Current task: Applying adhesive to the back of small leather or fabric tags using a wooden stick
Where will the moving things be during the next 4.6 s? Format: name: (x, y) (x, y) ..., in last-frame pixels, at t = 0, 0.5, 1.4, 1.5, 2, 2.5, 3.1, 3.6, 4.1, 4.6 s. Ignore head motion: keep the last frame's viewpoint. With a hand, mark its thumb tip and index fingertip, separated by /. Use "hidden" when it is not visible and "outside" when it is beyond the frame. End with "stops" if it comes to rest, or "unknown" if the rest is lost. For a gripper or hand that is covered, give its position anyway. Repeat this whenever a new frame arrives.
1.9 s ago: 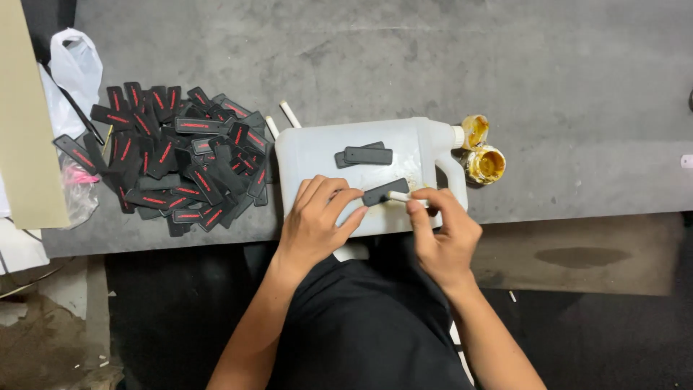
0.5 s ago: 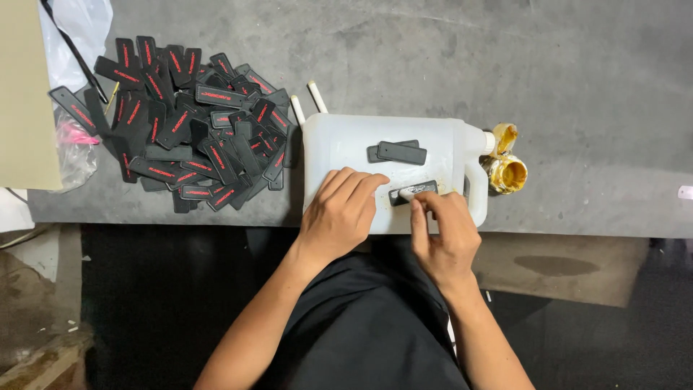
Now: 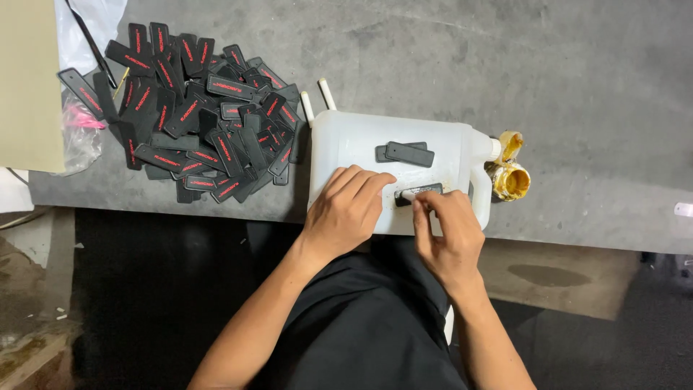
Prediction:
white glue applicator stick: (414, 198) (421, 205) (419, 206) (409, 211) (418, 210) (434, 204) (449, 194) (423, 196) (455, 191) (454, 193)
left hand: (372, 184)/(394, 178) (375, 185)/(395, 178) (379, 185)/(396, 180) (379, 185)/(396, 180) (378, 184)/(395, 179) (378, 184)/(394, 178) (380, 183)/(396, 178) (382, 183)/(399, 178) (403, 203)/(402, 187) (403, 201)/(401, 189)
right hand: (418, 200)/(414, 200) (424, 207)/(421, 206) (421, 210)/(417, 209) (412, 218)/(408, 217) (422, 215)/(418, 215) (441, 207)/(437, 207) (457, 197)/(456, 197) (427, 199)/(425, 198) (461, 190)/(461, 191) (458, 195)/(456, 195)

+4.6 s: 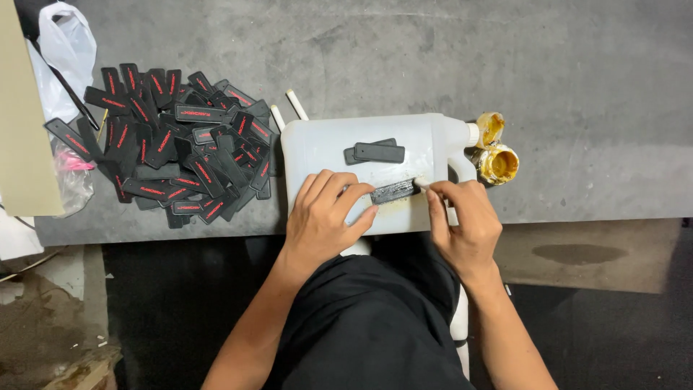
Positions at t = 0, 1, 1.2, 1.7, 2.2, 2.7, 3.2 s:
white glue applicator stick: (426, 186) (414, 198) (417, 193) (395, 207) (418, 196) (415, 194) (424, 199)
right hand: (431, 188)/(428, 188) (417, 205)/(414, 205) (424, 197)/(423, 197) (401, 213)/(397, 214) (423, 200)/(421, 200) (417, 197)/(416, 197) (426, 204)/(425, 203)

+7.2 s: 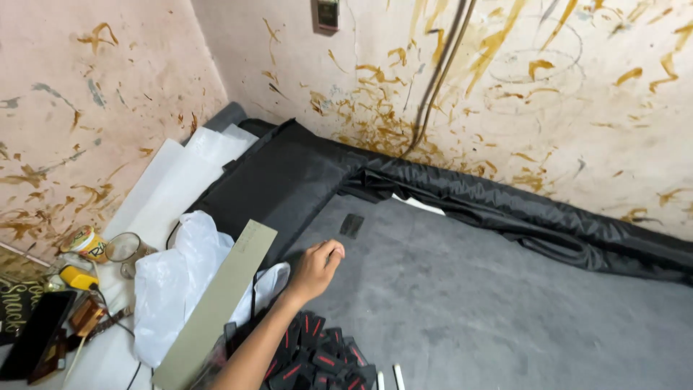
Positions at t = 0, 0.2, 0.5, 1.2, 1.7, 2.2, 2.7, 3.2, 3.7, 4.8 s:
left hand: (340, 250)/(342, 257) (369, 350)/(358, 371) outside outside outside outside outside outside outside outside

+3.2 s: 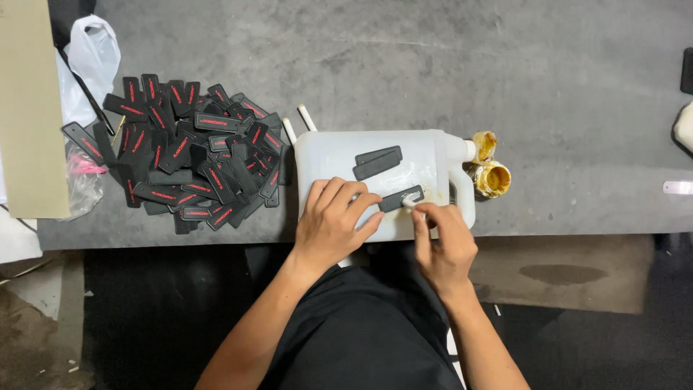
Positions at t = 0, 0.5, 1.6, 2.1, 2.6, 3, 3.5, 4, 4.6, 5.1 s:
white glue applicator stick: (414, 206) (422, 193) (425, 189) (420, 194) (425, 189) (430, 192) (439, 201) (423, 203) (400, 210) (417, 192)
right hand: (414, 208)/(413, 205) (427, 193)/(427, 193) (431, 188)/(430, 186) (428, 195)/(426, 196) (433, 190)/(430, 192) (437, 193)/(434, 193) (439, 201)/(436, 201) (425, 209)/(421, 208) (402, 215)/(399, 215) (422, 194)/(421, 194)

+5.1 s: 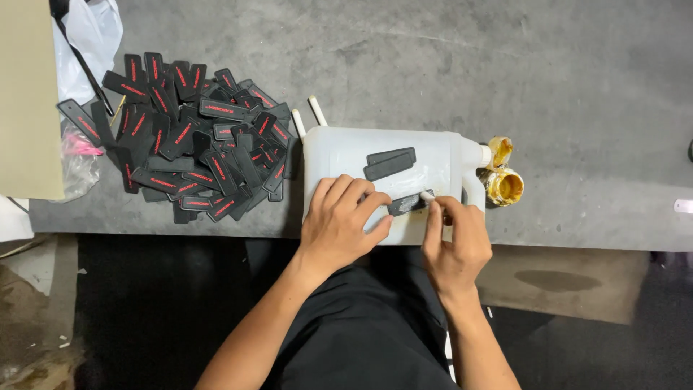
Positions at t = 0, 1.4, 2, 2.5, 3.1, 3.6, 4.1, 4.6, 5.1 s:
white glue applicator stick: (431, 199) (517, 188) (616, 201) (569, 220) (424, 205) (409, 206) (403, 206) (409, 213) (405, 222)
left hand: (392, 210)/(384, 205) (392, 207)/(391, 198) (386, 207)/(385, 202) (382, 209)/(383, 204) (385, 205)/(382, 201) (374, 200)/(381, 201) stops
right hand: (437, 201)/(435, 201) (509, 182)/(519, 186) (645, 199)/(620, 206) (608, 227)/(606, 221) (435, 206)/(431, 208) (419, 204)/(415, 206) (414, 208)/(408, 208) (420, 214)/(413, 217) (413, 222)/(410, 226)

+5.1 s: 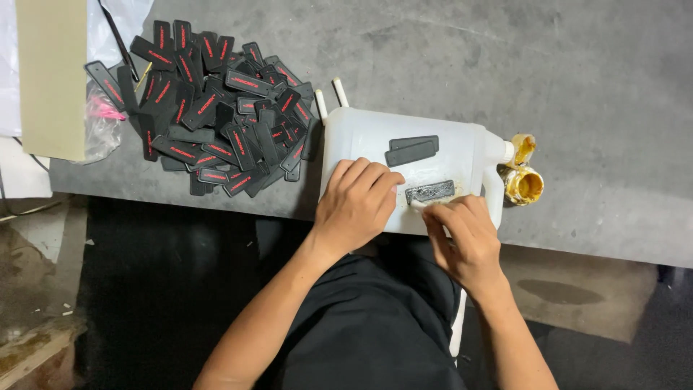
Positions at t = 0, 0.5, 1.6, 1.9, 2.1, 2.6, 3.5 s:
white glue applicator stick: (421, 208) (424, 203) (433, 201) (451, 192) (432, 193) (474, 182) (453, 191)
right hand: (430, 209)/(427, 213) (430, 210)/(426, 210) (441, 202)/(438, 204) (459, 194)/(458, 195) (437, 192)/(434, 194) (486, 182)/(483, 184) (462, 194)/(459, 196)

